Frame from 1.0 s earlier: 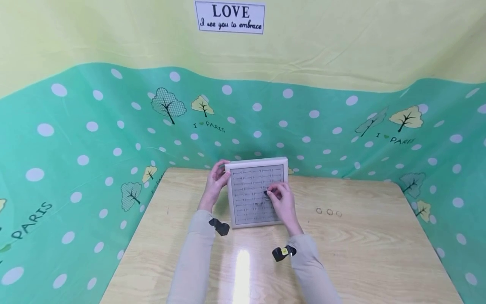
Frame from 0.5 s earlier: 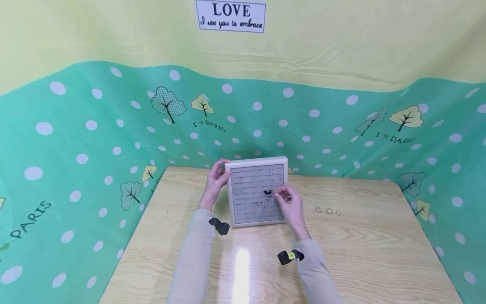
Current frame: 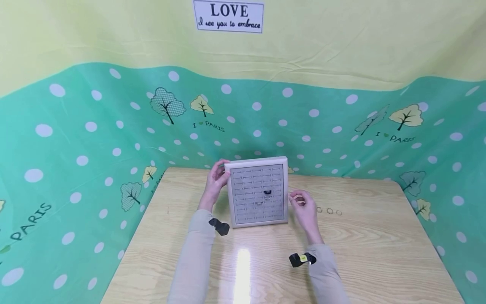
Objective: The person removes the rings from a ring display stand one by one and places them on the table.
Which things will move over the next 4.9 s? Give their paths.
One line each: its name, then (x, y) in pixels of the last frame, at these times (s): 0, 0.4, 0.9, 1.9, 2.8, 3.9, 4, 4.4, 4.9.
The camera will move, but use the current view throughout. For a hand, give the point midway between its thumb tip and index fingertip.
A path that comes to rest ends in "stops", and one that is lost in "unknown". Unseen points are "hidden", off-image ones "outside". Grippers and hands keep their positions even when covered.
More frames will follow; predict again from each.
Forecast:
thin silver ring: (289, 197) (302, 201) (314, 205) (338, 210) (348, 213) stops
right hand: (289, 198) (302, 202) (315, 206) (339, 212) (349, 216) (318, 212) (313, 211) (299, 202) (279, 195)

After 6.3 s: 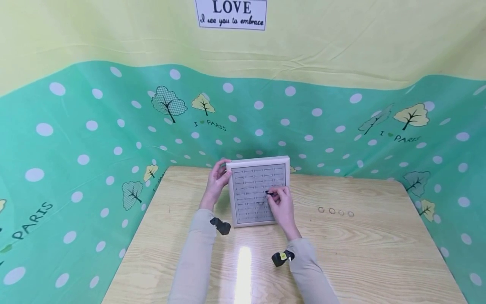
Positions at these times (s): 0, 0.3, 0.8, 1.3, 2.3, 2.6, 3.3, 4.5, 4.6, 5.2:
black ring: (269, 193) (268, 193) (270, 195) (273, 197) (303, 207) (311, 212) (322, 217) stops
right hand: (266, 196) (267, 197) (268, 200) (272, 202) (302, 211) (310, 215) (322, 220) (316, 214) (313, 213) (297, 208)

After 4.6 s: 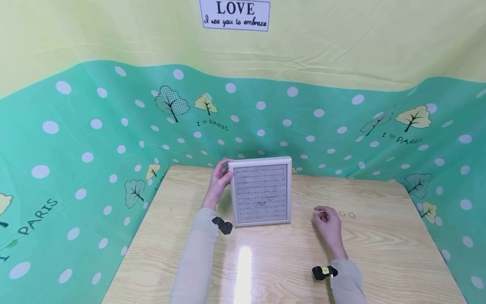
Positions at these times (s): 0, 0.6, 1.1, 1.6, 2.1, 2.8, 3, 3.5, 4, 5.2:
pale metal ring: (271, 198) (271, 198) (271, 198) (271, 198) (270, 199) (272, 200) (272, 201) (275, 204) (292, 209) (321, 217)
right hand: (314, 214) (298, 208) (280, 203) (270, 199) (268, 202) (269, 203) (269, 204) (273, 206) (291, 211) (321, 220)

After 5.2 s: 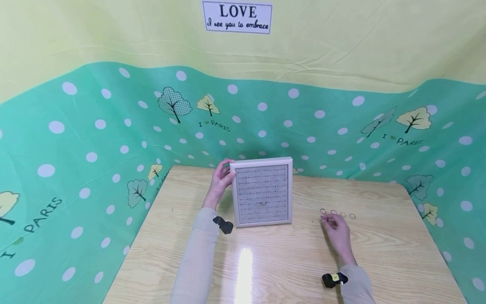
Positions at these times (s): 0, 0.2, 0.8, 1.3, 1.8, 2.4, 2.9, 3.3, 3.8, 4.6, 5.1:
pale metal ring: (322, 217) (326, 218) (334, 221) stops
right hand: (322, 221) (326, 222) (334, 224) (334, 224) (332, 222) (299, 216) (278, 210) (266, 207) (260, 209) stops

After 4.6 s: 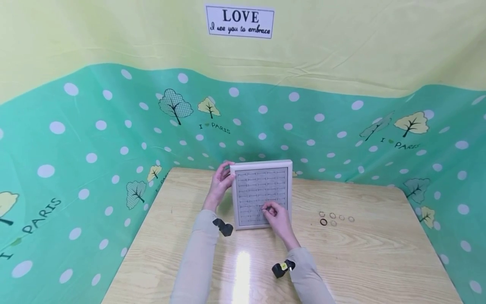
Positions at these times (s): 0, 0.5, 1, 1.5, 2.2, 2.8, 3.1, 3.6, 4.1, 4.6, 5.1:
dark silver ring: (264, 208) (265, 210) (267, 213) (274, 214) (290, 216) (313, 221) (325, 224) (338, 225) (343, 224) stops
right hand: (260, 212) (261, 212) (263, 214) (270, 216) (289, 217) (313, 223) (326, 226) (339, 228) (344, 229) stops

